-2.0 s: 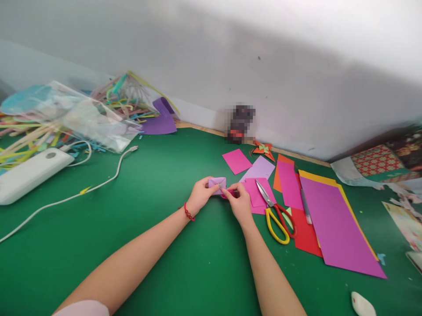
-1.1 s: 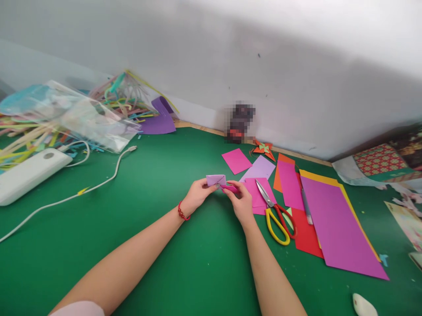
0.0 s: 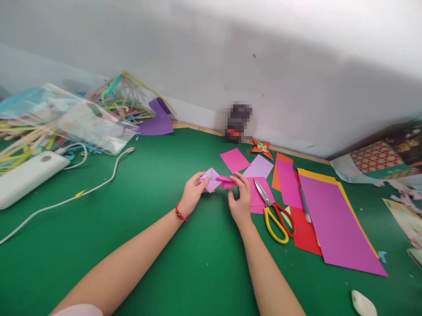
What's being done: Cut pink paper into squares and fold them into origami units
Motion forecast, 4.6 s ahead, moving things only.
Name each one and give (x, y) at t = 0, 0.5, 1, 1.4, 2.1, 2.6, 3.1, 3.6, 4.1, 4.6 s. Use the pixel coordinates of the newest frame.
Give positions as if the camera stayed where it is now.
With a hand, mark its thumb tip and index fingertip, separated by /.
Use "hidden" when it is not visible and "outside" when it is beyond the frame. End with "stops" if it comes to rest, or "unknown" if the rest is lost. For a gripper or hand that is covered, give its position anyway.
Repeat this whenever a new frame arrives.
lavender folded origami square: (211, 180) (212, 180) (218, 187) (217, 188) (217, 189) (215, 189) (217, 190) (217, 191) stops
pink folded origami unit: (226, 181) (229, 181) (235, 187) (234, 188) (234, 188) (231, 189) (232, 188) (232, 190) (231, 192) (234, 193)
left hand: (212, 178)/(212, 174) (215, 179)/(213, 177) (220, 187)/(219, 187) (219, 187)/(219, 187) (218, 189)/(218, 188) (218, 187)/(217, 188) (220, 188)/(217, 191) (220, 186)/(219, 191) (220, 186)/(216, 192) (222, 189)/(218, 195)
right hand: (232, 189)/(232, 177) (232, 183)/(227, 184) (228, 183)/(227, 185) (228, 183)/(226, 186) (227, 185)/(228, 187) (226, 186)/(225, 188) (229, 184)/(228, 190) (228, 185)/(228, 191) (224, 189)/(228, 194) (223, 191)/(228, 197)

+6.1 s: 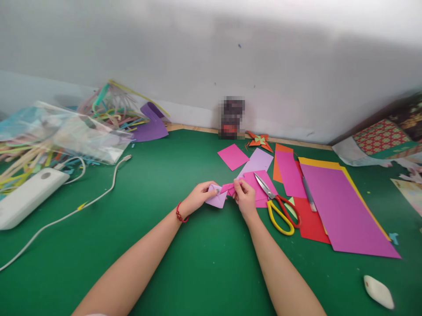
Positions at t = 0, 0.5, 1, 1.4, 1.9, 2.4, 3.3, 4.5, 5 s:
right hand: (234, 180)/(234, 192) (233, 181)/(232, 195) (234, 179)/(236, 195) (228, 181)/(230, 190) (231, 181)/(228, 187) (227, 186)/(225, 189) (222, 189)/(226, 193) (221, 194)/(226, 197) (219, 194)/(227, 197)

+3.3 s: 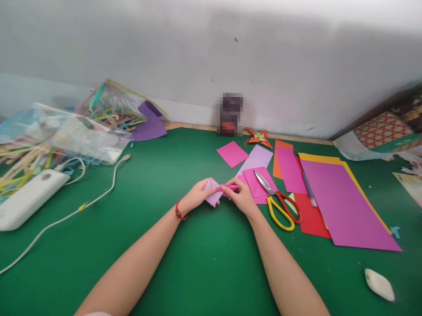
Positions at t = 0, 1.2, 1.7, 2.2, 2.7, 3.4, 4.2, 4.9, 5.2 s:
lavender folded origami square: (213, 192) (214, 195) (213, 196) (213, 196) (212, 194) (216, 183) (214, 182) stops
left hand: (221, 187)/(218, 190) (219, 186)/(217, 191) (218, 186)/(216, 191) (218, 185)/(217, 191) (217, 184)/(219, 185) (221, 190)/(216, 201) (221, 188)/(216, 200) (222, 186)/(218, 197) (223, 185)/(219, 196)

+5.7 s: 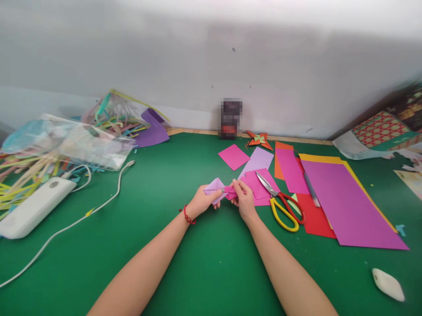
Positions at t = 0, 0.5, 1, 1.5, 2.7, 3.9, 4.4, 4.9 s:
lavender folded origami square: (216, 190) (213, 186) (213, 186) (216, 187) (213, 184) (211, 183) (218, 194) (228, 195)
pink folded origami unit: (231, 190) (230, 186) (229, 186) (230, 187) (229, 185) (228, 183) (231, 182) (235, 182)
left hand: (226, 191)/(222, 199) (224, 186)/(221, 195) (224, 187)/(221, 196) (227, 188)/(228, 195) (224, 185)/(223, 187) (224, 186)/(224, 185) (222, 192)/(227, 185) (215, 183)/(221, 174)
right hand: (232, 181)/(230, 191) (238, 178)/(233, 187) (237, 177)/(237, 189) (232, 181)/(232, 190) (236, 179)/(233, 188) (238, 179)/(237, 180) (239, 177)/(233, 179) (239, 177)/(234, 175)

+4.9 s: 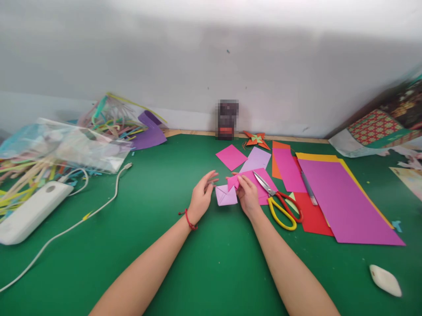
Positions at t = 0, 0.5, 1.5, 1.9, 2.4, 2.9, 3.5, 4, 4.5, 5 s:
lavender folded origami square: (226, 196) (222, 208) (221, 208) (221, 209) (218, 210) (218, 210) (220, 209) (219, 210) stops
pink folded origami unit: (233, 183) (226, 196) (227, 196) (226, 196) (225, 194) (225, 194) (227, 196) (226, 194) stops
left hand: (212, 184)/(219, 175) (225, 195)/(220, 204) (225, 195)/(220, 204) (225, 196)/(220, 205) (225, 194)/(219, 203) (226, 195)/(221, 204) (225, 197)/(220, 206) (225, 194)/(219, 204) (225, 196)/(221, 205) (223, 192)/(219, 199)
right hand: (236, 178)/(232, 175) (226, 185)/(219, 185) (227, 183)/(222, 184) (227, 184)/(231, 195) (230, 182)/(229, 191) (230, 183)/(231, 191) (229, 182)/(235, 193) (232, 184)/(230, 190) (232, 184)/(231, 190) (231, 184)/(226, 182)

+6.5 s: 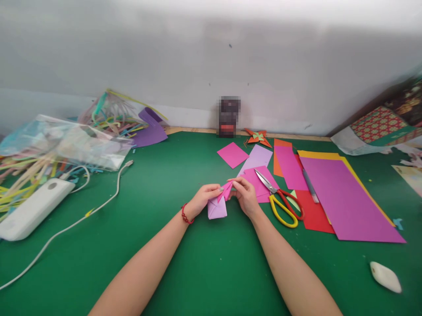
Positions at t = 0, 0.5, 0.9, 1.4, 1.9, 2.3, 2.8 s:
pink folded origami unit: (226, 190) (224, 190) (225, 191) (220, 198) stops
right hand: (233, 182)/(229, 182) (233, 183)/(228, 182) (232, 183)/(228, 183) (226, 187)/(223, 187) (226, 187)/(223, 186) (225, 187)/(224, 187) (226, 187)/(226, 190)

